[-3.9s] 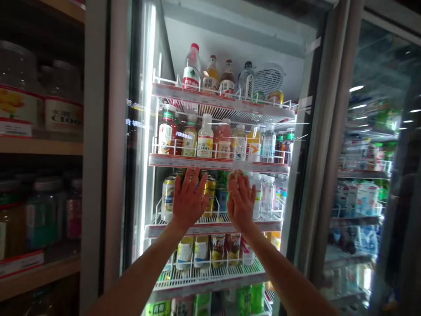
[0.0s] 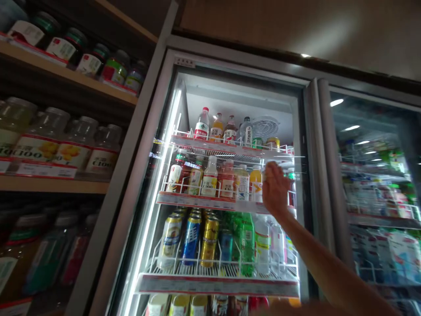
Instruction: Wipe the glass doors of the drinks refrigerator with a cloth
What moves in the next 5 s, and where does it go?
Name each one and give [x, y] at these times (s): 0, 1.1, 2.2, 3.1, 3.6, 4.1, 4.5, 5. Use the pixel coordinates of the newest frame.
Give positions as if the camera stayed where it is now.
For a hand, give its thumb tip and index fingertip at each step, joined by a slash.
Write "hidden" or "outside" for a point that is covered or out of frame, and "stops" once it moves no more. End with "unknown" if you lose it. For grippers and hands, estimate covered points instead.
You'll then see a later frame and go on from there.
small beige patterned cloth: [272, 169] [220, 179] [219, 191] [235, 193] [205, 222] [221, 202] [267, 206] [226, 219]
left hand: [251, 258]/[255, 214] [203, 177]/[199, 161] [200, 195]/[198, 177] unknown
right hand: [268, 181]/[266, 166] [224, 186]/[219, 170] [220, 204]/[211, 189] [232, 215]/[226, 197] [208, 238]/[196, 223] [218, 228]/[212, 209] [259, 222]/[262, 204] [230, 234]/[225, 215]

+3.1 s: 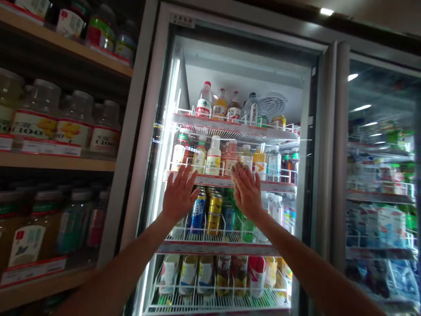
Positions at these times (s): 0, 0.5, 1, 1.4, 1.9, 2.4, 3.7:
small beige patterned cloth: [239, 170] [210, 196] [226, 179] [271, 181] [231, 194] [218, 179] hidden
right hand: [236, 190]/[232, 173] [214, 210]/[203, 196] [223, 201]/[217, 184] [261, 196]/[266, 180] [235, 206]/[230, 190] [215, 195]/[219, 173] [250, 174]/[254, 156]

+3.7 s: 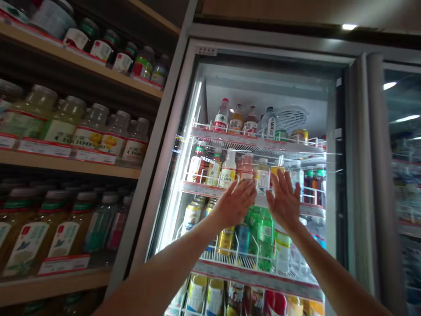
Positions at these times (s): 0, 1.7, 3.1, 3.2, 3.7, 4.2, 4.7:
small beige patterned cloth: hidden [194, 220] [237, 233] [233, 224] [239, 209] [265, 205] [273, 200]
left hand: [241, 194]/[247, 182] [193, 237]/[201, 221] [234, 243]/[243, 231] [233, 238]/[242, 225] [241, 228]/[248, 213] [268, 222]/[276, 208] [276, 218]/[281, 203]
right hand: [266, 191]/[272, 172] [279, 193]/[280, 196] [258, 237]/[256, 218] [258, 236]/[257, 218] [261, 236]/[260, 217] [290, 229]/[300, 211] [294, 225]/[308, 206]

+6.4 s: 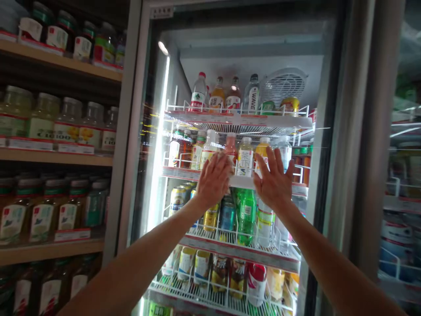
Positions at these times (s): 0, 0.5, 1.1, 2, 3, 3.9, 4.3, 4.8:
small beige patterned cloth: [224, 168] [199, 168] [151, 167] [179, 197] [205, 187] [201, 142] [190, 129] [212, 136]
left hand: [227, 176]/[232, 161] [198, 176]/[202, 163] [168, 174]/[164, 160] [177, 203]/[181, 189] [204, 199]/[210, 185] [213, 159]/[215, 144] [202, 137]/[201, 125] [214, 144]/[217, 131]

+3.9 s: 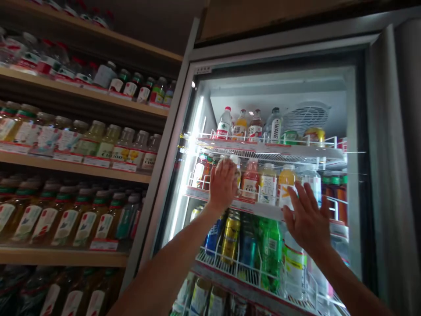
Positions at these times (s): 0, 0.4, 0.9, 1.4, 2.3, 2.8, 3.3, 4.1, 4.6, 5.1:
small beige patterned cloth: [228, 168] [219, 155] [238, 162] [254, 169] [238, 154] [199, 174] [205, 195] [195, 215] [181, 228] [204, 254]
left hand: [239, 184]/[241, 170] [229, 163]/[228, 152] [240, 170]/[243, 158] [253, 180]/[259, 169] [233, 156]/[235, 146] [206, 186]/[205, 172] [213, 215]/[217, 202] [203, 225]/[203, 209] [191, 240]/[194, 224] [199, 261]/[205, 247]
right hand: [284, 205]/[287, 185] [284, 205]/[288, 184] [284, 205]/[286, 185] [285, 175]/[290, 158] [285, 175]/[291, 156] unknown

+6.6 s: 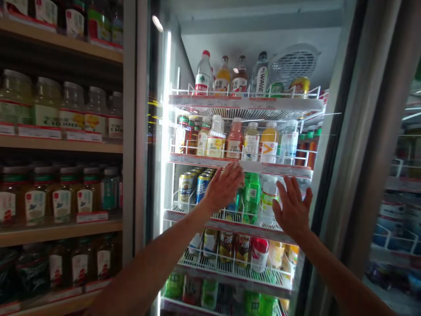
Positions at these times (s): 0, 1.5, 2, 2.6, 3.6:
small beige patterned cloth: [235, 173] hidden [278, 154] [242, 185] hidden
left hand: [238, 188]/[246, 176] [313, 199]/[329, 193] [277, 179]/[290, 166] [235, 196]/[246, 189] unknown
right hand: [273, 199]/[278, 180] [327, 227]/[344, 210] [310, 216]/[320, 196] [263, 185]/[267, 165] [262, 189]/[262, 172]

